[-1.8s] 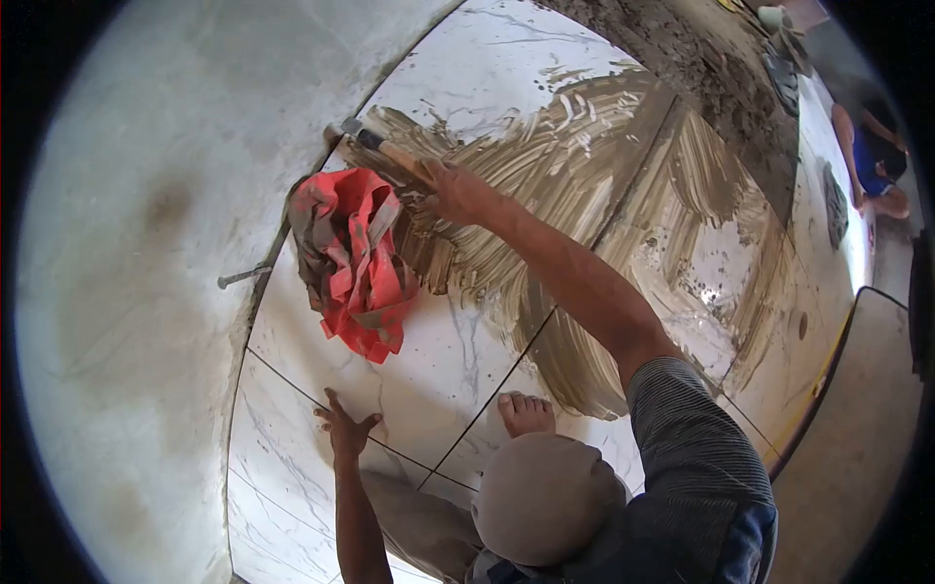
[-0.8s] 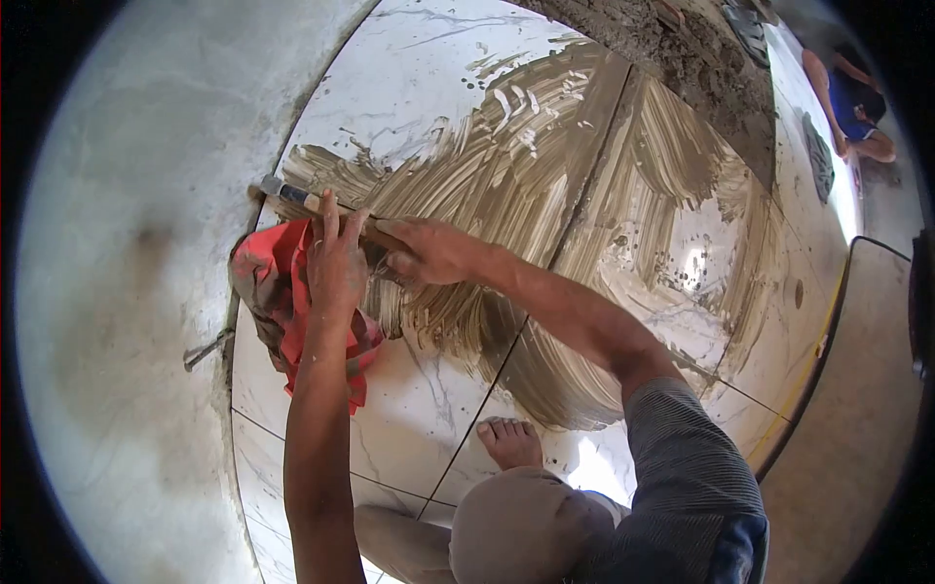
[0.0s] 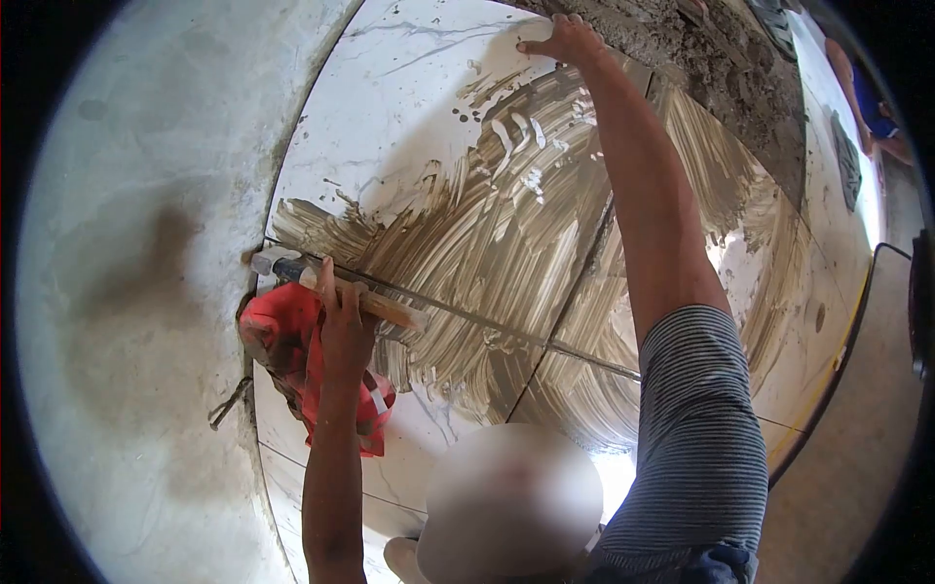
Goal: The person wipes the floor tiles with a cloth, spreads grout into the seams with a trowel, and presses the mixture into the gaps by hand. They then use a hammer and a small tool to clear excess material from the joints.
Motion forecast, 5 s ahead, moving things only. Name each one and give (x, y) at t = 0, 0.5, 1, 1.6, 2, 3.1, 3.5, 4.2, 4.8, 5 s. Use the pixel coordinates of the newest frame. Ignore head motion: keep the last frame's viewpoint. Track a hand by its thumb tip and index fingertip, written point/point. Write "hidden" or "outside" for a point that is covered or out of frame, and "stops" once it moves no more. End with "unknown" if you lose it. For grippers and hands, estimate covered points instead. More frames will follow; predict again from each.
wooden-handled hatchet hammer: (333, 289) (333, 289) (333, 289) (333, 289) (333, 289) (333, 289) (333, 289) (333, 289) (315, 290) (402, 197)
left hand: (371, 304)/(362, 283) (367, 309)/(362, 288) (364, 305)/(355, 282) (362, 303)/(352, 283) (375, 329)/(363, 302) (357, 311)/(351, 289) (355, 316)/(350, 295) (367, 366)/(349, 332) (440, 480)/(395, 456) (441, 481)/(397, 457)
right hand: (531, 38)/(560, 12) (530, 45)/(554, 20) (367, 126)/(391, 76) (373, 101)/(403, 50) (398, 97)/(432, 48) (384, 101)/(407, 55) (367, 132)/(376, 82) (359, 127)/(385, 87) (338, 319)/(320, 290) (403, 229)/(413, 207)

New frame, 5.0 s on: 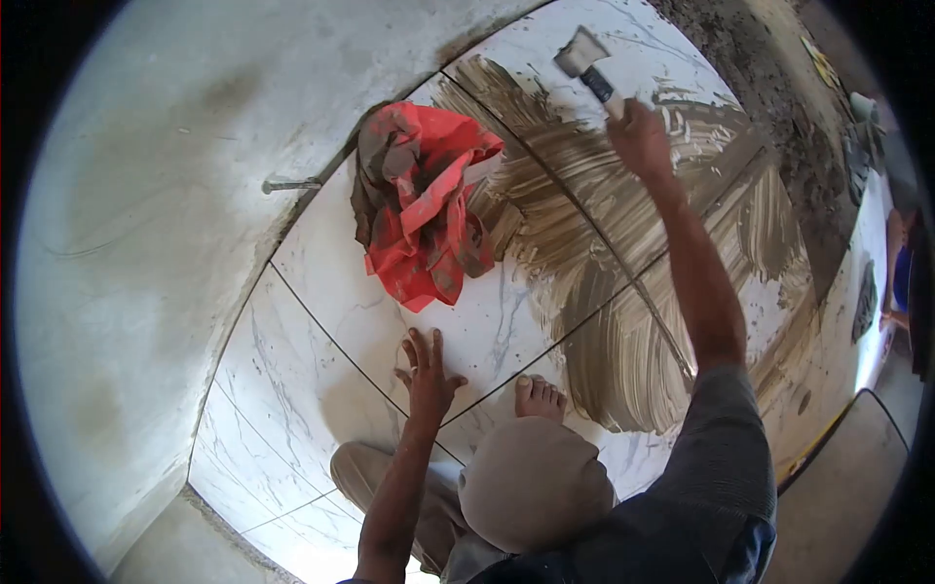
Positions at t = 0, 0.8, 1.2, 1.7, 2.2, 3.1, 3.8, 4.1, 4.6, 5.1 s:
wooden-handled hatchet hammer: (612, 102) (772, 123) (800, 124) (789, 127) (759, 108) (744, 95) (758, 87) (755, 103) (797, 289) (726, 478)
left hand: (463, 381)/(437, 331) (545, 284)/(547, 241) (542, 273)/(554, 222) (543, 274)/(557, 221) (541, 270)/(556, 221) (541, 276)/(553, 224) (539, 271)/(551, 221) (538, 271)/(554, 223) (537, 262)/(555, 222) (428, 492)/(416, 459)
right hand: (611, 117)/(621, 111) (746, 112)/(751, 108) (783, 112)/(791, 118) (774, 120)/(785, 131) (746, 104)/(755, 104) (731, 90)/(741, 98) (743, 81)/(760, 86) (742, 97)/(750, 93) (787, 277)/(790, 271) (721, 470)/(726, 462)

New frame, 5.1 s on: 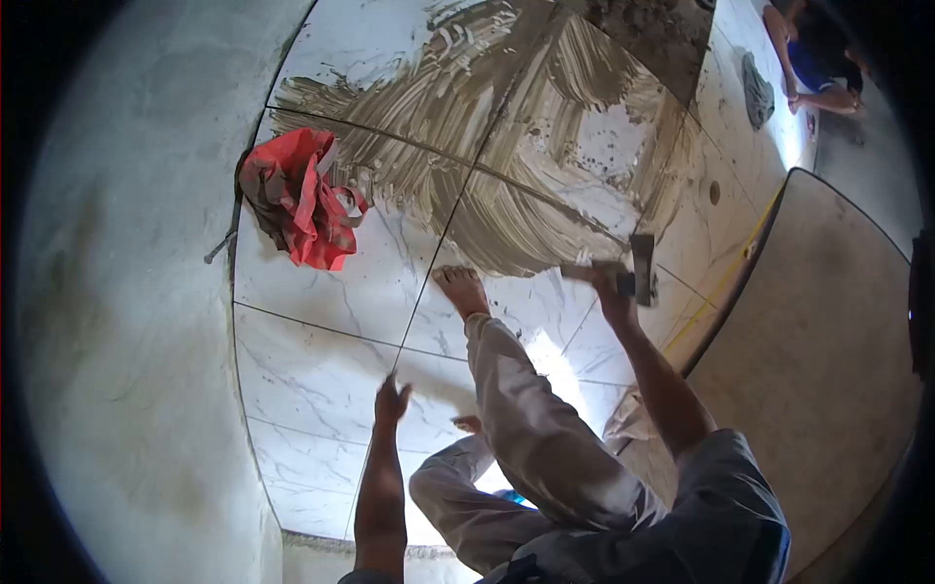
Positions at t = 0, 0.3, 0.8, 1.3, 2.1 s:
wooden-handled hatchet hammer: (611, 277) (600, 158) (556, 153) (585, 134) (593, 137)
left hand: (413, 382)/(395, 365) (421, 471)/(409, 465) (409, 460)/(401, 458) (413, 475)/(405, 471) (407, 471)/(399, 465)
right hand: (595, 273)/(599, 266) (583, 148)/(588, 143) (537, 143)/(544, 136) (576, 122)/(580, 121) (573, 130)/(578, 138)

